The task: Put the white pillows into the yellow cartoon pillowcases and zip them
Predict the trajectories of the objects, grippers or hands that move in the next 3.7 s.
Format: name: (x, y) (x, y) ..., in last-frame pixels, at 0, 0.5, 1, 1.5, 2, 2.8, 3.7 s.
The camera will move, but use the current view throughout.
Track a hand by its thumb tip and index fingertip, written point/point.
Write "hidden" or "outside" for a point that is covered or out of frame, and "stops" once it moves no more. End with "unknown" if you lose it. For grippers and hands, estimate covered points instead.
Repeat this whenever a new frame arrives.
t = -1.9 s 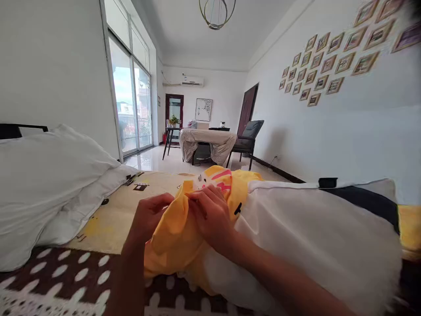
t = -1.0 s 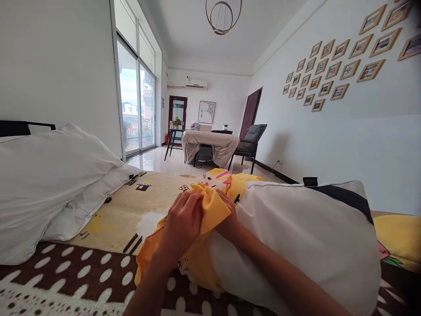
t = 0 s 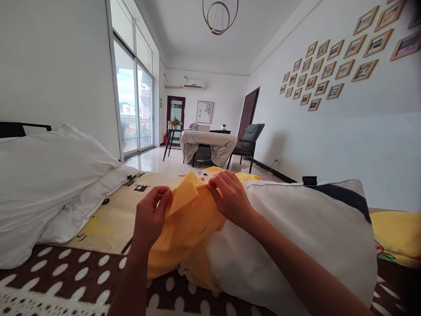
left hand: (171, 192)/(172, 194) (173, 192)/(171, 193) (180, 201)/(179, 199) (169, 204)/(168, 210) (178, 208)/(181, 203) (184, 202)/(188, 199) (176, 199)/(182, 197)
right hand: (209, 184)/(210, 191) (195, 200)/(191, 211) (189, 192)/(189, 193) (198, 189)/(198, 193) (190, 195)/(191, 189) (191, 196)/(194, 201) (190, 191)/(187, 195)

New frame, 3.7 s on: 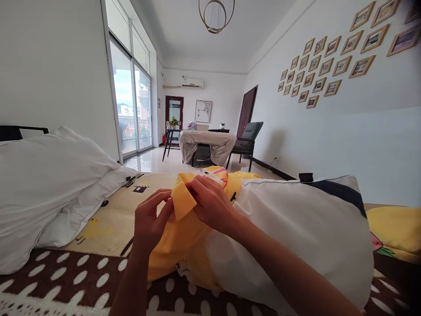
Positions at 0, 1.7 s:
yellow cartoon pillowcase: (182, 233) (182, 213)
left hand: (174, 201)/(180, 198) (168, 214)/(163, 186)
right hand: (188, 192)/(185, 196) (191, 174)/(198, 174)

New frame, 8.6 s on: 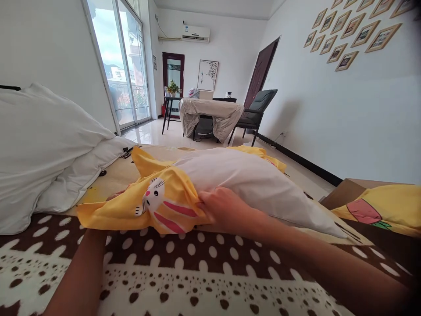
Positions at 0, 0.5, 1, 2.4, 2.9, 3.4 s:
yellow cartoon pillowcase: (150, 198) (146, 205) (145, 234) (147, 242) (144, 225) (154, 258)
white pillow with dark side band: (243, 183) (240, 194) (246, 208) (252, 213) (254, 218) (246, 240)
right hand: (202, 202)/(206, 208) (216, 200)/(222, 211) (204, 233)/(213, 244) (178, 205)/(179, 201) (171, 214)/(167, 206) (200, 208)/(189, 194)

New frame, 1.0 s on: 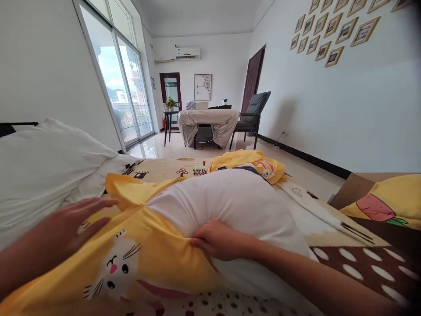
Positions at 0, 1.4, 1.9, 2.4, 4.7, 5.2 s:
yellow cartoon pillowcase: (135, 246) (141, 255) (140, 237) (146, 269) (166, 182) (169, 180)
white pillow with dark side band: (234, 215) (242, 220) (246, 227) (238, 252) (194, 231) (193, 234)
left hand: (116, 221)/(117, 209) (184, 197)/(182, 195) (193, 187)/(191, 184) (186, 197)/(188, 198) (158, 228)/(172, 233) unknown
right hand: (192, 242)/(202, 254) (172, 217)/(174, 212) (164, 226)/(161, 218) (190, 218)/(180, 205) (222, 177)/(226, 168) (214, 191)/(215, 190)

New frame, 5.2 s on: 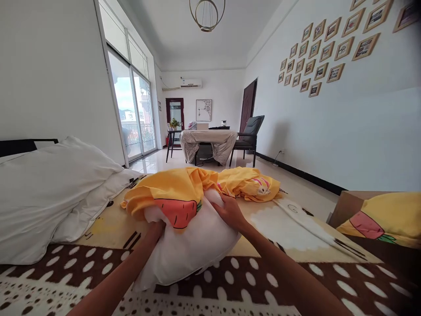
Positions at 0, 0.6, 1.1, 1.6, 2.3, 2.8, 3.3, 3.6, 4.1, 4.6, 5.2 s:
yellow cartoon pillowcase: (172, 191) (202, 191) (201, 184) (199, 190) (199, 197) (199, 197) (197, 194) (197, 198) (197, 204) (196, 203) (193, 197)
white pillow with dark side band: (192, 237) (205, 229) (203, 217) stops
right hand: (211, 202)/(212, 202) (236, 209)/(237, 201) (232, 201)/(227, 200) (248, 202)/(244, 207) (240, 196)/(238, 187) (230, 203)/(235, 209) (243, 192)/(244, 195) (237, 194)/(239, 199) (230, 204)/(233, 209) (230, 205)/(235, 213) (234, 220)/(228, 216)

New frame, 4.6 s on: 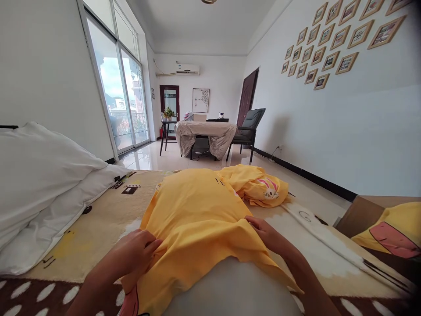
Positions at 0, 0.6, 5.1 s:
yellow cartoon pillowcase: (197, 221) (193, 214) (205, 181)
white pillow with dark side band: (220, 279) (220, 279) (180, 240)
left hand: (163, 237)/(150, 258) (157, 274)/(174, 261) unknown
right hand: (243, 223)/(248, 233) (254, 253)/(243, 243) outside

